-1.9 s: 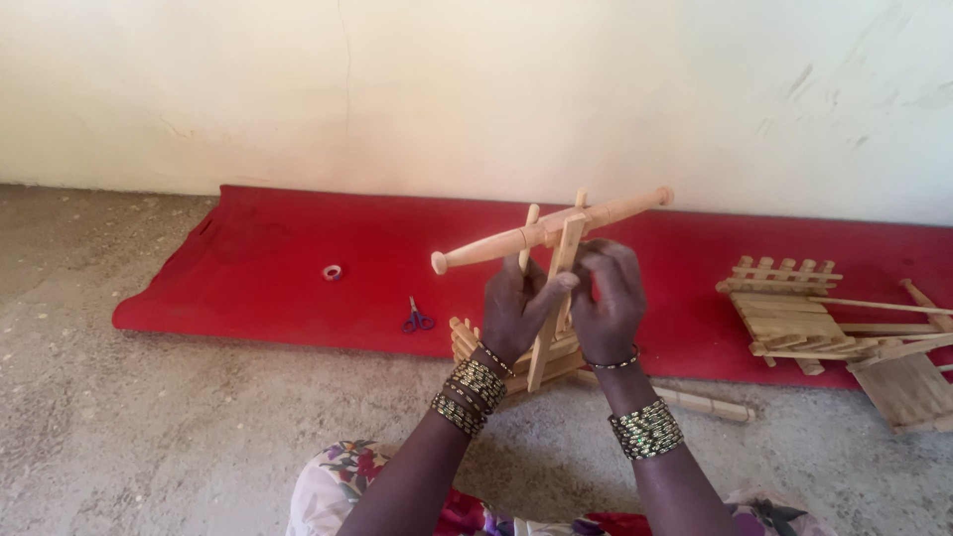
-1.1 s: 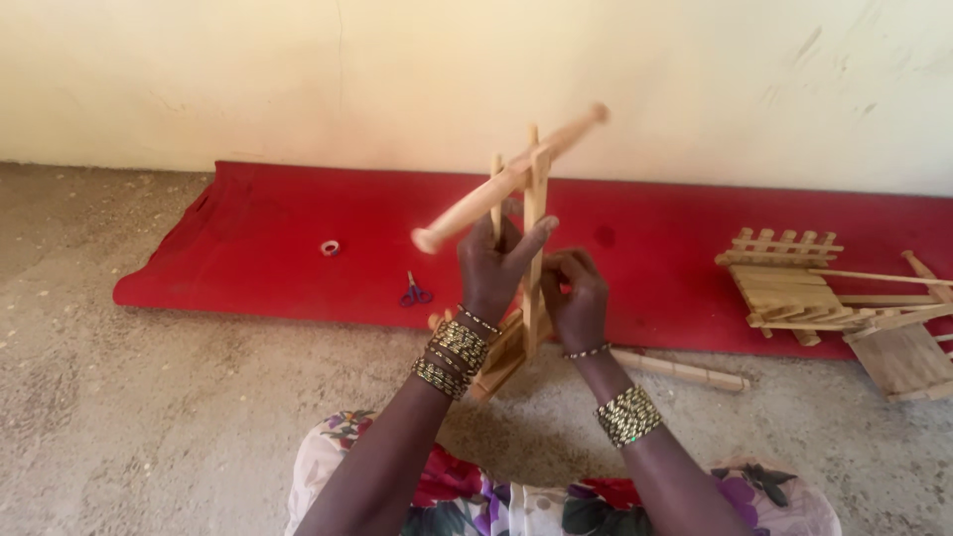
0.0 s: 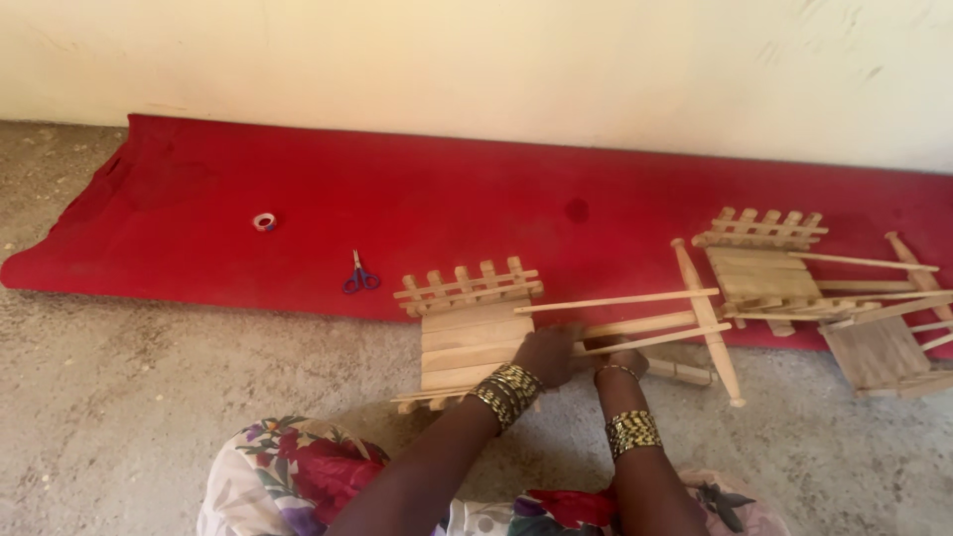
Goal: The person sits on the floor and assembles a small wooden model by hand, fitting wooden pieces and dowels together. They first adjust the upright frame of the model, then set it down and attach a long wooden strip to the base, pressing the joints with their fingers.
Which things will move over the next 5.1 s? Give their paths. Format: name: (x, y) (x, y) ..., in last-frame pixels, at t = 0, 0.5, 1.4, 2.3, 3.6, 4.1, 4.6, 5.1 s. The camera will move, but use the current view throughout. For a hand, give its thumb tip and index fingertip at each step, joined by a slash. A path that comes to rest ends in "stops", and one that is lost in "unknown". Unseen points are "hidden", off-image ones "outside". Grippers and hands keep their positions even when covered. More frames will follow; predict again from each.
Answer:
wooden model cart: (509, 337) (507, 340) (507, 318) (534, 254) (543, 242) stops
long wooden stick: (652, 366) (652, 366) (652, 366) (652, 366) (602, 365) (526, 323) (558, 337) (524, 324)
left hand: (592, 363)/(580, 332) (560, 361)/(556, 346) (471, 381)/(487, 354) (521, 314)/(520, 298) (524, 361)/(529, 348) (498, 306)/(486, 291) (481, 307)/(480, 282) (476, 283)/(468, 254)
right hand: (622, 326)/(621, 330) (607, 347)/(608, 349) (589, 325)/(592, 321) (620, 280)/(619, 279) (600, 323)/(596, 324) (538, 305)/(538, 294) (504, 305)/(499, 288) (496, 307)/(493, 300)

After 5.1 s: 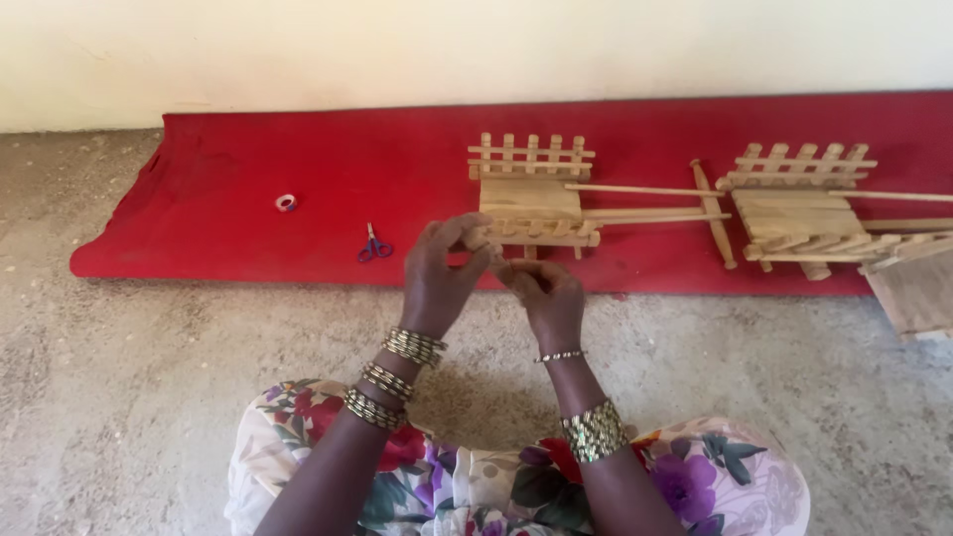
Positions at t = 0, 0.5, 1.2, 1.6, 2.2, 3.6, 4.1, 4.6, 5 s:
long wooden stick: (497, 264) (525, 277) (519, 272) (515, 269) (518, 267) (518, 261) (521, 264) (507, 266) (509, 270)
left hand: (492, 250)/(481, 221) (525, 245)/(515, 215) (540, 251)/(522, 232) (551, 251)/(528, 223) (544, 243)/(526, 227) (544, 239)/(522, 217) (537, 231)/(526, 217) (540, 234)/(518, 217) (524, 234)/(514, 211)
right hand: (518, 275)/(515, 268) (549, 278)/(546, 268) (557, 277)/(551, 264) (550, 264)/(547, 261) (553, 269)/(550, 259) (541, 279)/(536, 269) (543, 277)/(540, 267) (541, 251)/(539, 249) (538, 251)/(535, 237)

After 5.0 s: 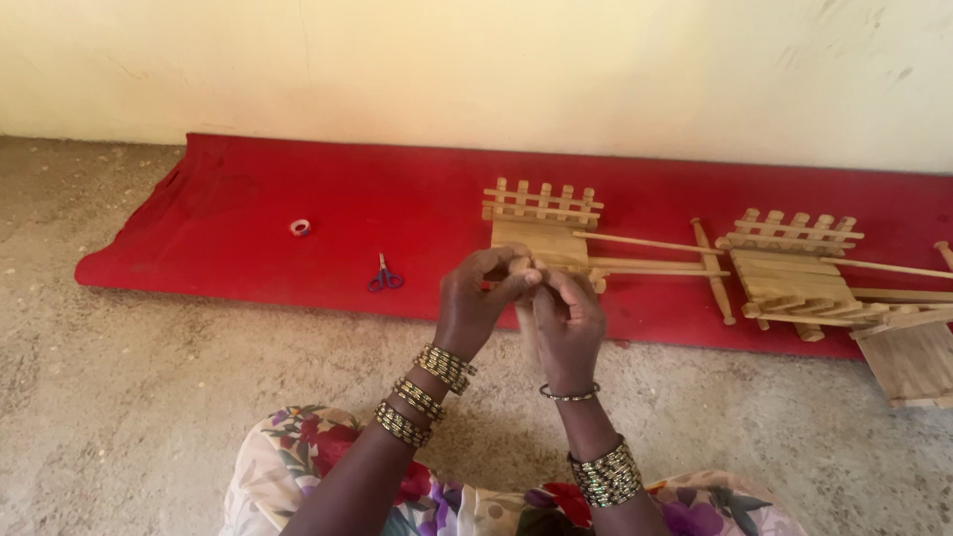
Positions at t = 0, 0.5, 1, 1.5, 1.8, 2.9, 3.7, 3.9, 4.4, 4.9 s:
left hand: (529, 275)/(520, 252) (524, 263)/(512, 245) (524, 271)/(517, 250) (534, 273)/(522, 256) (538, 272)/(525, 255) (543, 274)/(530, 254) (538, 258)/(519, 243) (541, 253)/(522, 238) (535, 260)/(528, 243) (551, 262)/(542, 246)
right hand: (540, 292)/(538, 278) (540, 317)/(534, 302) (541, 326)/(534, 314) (538, 347)/(537, 348) (547, 305)/(542, 300) (547, 318)/(541, 315) (536, 350)/(532, 347) (537, 319)/(531, 309) (535, 328)/(529, 313) (557, 295)/(550, 286)

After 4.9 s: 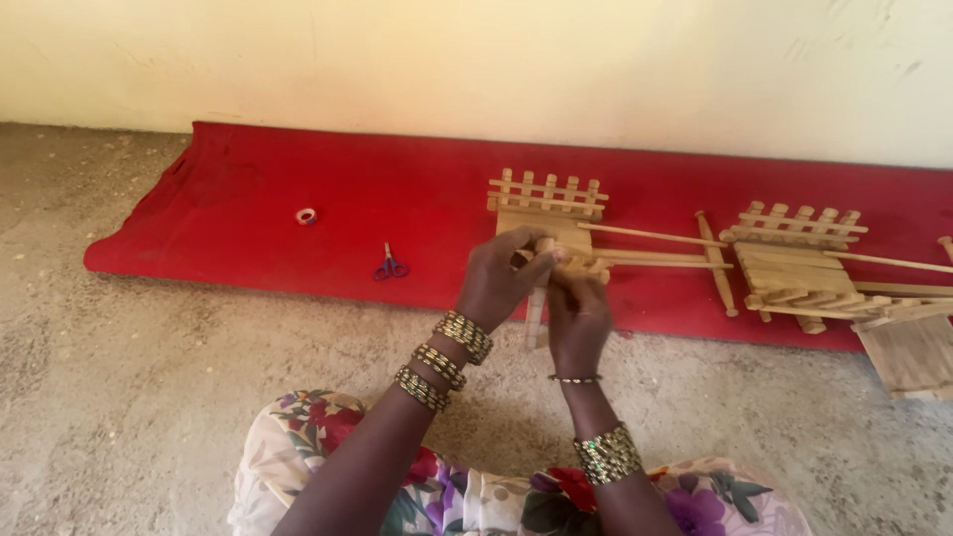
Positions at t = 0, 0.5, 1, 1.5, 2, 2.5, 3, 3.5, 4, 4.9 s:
long wooden stick: (538, 298) (530, 296) (531, 294) (530, 292) (528, 289) (526, 294) (520, 288) stops
left hand: (555, 254)/(547, 238) (547, 261)/(534, 240) (550, 253)/(533, 234) (543, 260)/(542, 227) (526, 301)/(527, 281) (530, 291)/(519, 276) (531, 287)/(528, 268) (530, 262)/(527, 243) (523, 277)/(520, 261) (536, 256)/(526, 244)
right hand: (561, 287)/(554, 278) (545, 294)/(541, 283) (541, 304)/(538, 304) (558, 268)/(556, 256) (538, 307)/(536, 296) (536, 312)/(535, 312) (541, 285)/(539, 279) (554, 254)/(551, 247) (536, 289)/(535, 289) (561, 232)/(554, 225)

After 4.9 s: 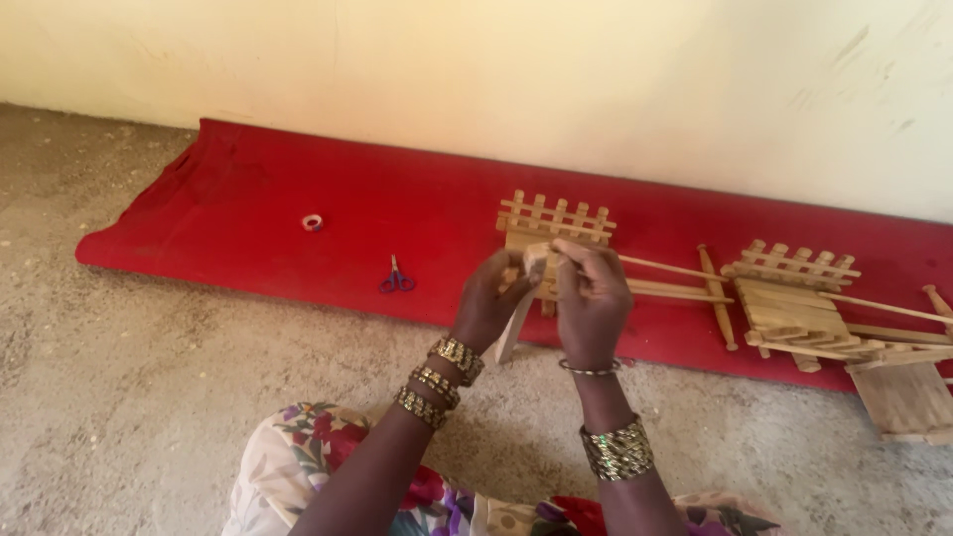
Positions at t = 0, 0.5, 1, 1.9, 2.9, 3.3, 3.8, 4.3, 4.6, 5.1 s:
left hand: (537, 277)/(527, 264) (552, 282)/(551, 263) (548, 285)/(560, 259) (529, 268)/(532, 248) (527, 263)/(532, 228) (534, 261)/(516, 241) (531, 268)/(518, 244) (533, 258)/(512, 232) (522, 254)/(515, 232) (526, 260)/(511, 246)
right hand: (565, 255)/(559, 249) (564, 267)/(558, 268) (566, 260)/(551, 262) (540, 286)/(539, 288) (532, 321)/(530, 336) (527, 300)/(528, 297) (515, 346)/(515, 348) (529, 283)/(526, 278) (524, 296)/(521, 295) (529, 303)/(525, 300)

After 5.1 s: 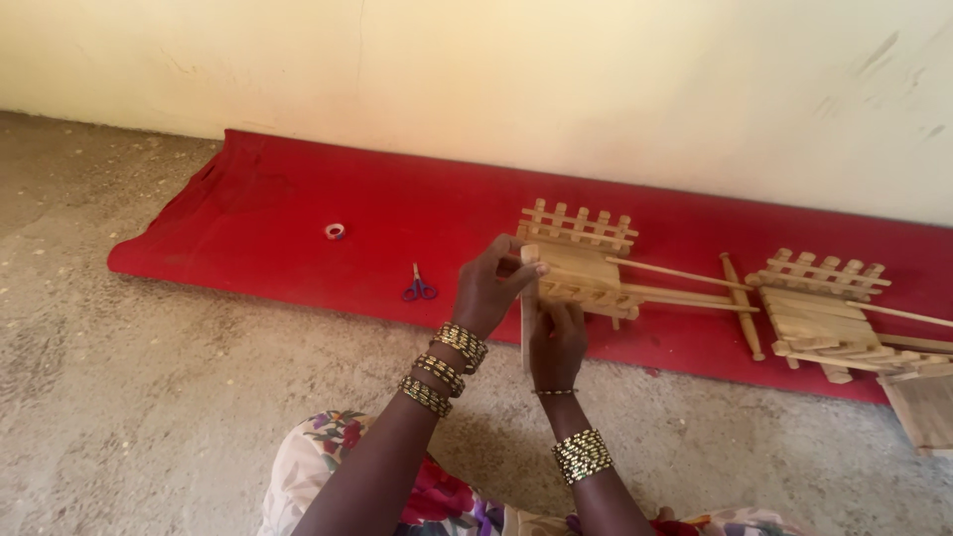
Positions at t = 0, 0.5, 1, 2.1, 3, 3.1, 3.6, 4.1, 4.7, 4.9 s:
long wooden stick: (529, 310) (533, 310) (527, 309) (529, 315) (524, 318) (528, 315) (545, 314) (557, 319) stops
left hand: (545, 268)/(529, 253) (550, 266)/(538, 251) (547, 265)/(527, 247) (545, 280)/(521, 269) (535, 275)/(513, 271) (541, 272)/(523, 258) (551, 281)/(545, 260) (571, 284)/(570, 279) (577, 290)/(575, 276) (577, 295)/(568, 271)
right hand: (547, 311)/(542, 307) (558, 294)/(554, 287) (543, 315)/(537, 312) (545, 325)/(541, 319) (547, 354)/(539, 349) (547, 354)/(540, 350) (569, 270)/(564, 261) (582, 273)/(574, 272) (584, 279)/(570, 276) (600, 267)/(588, 262)

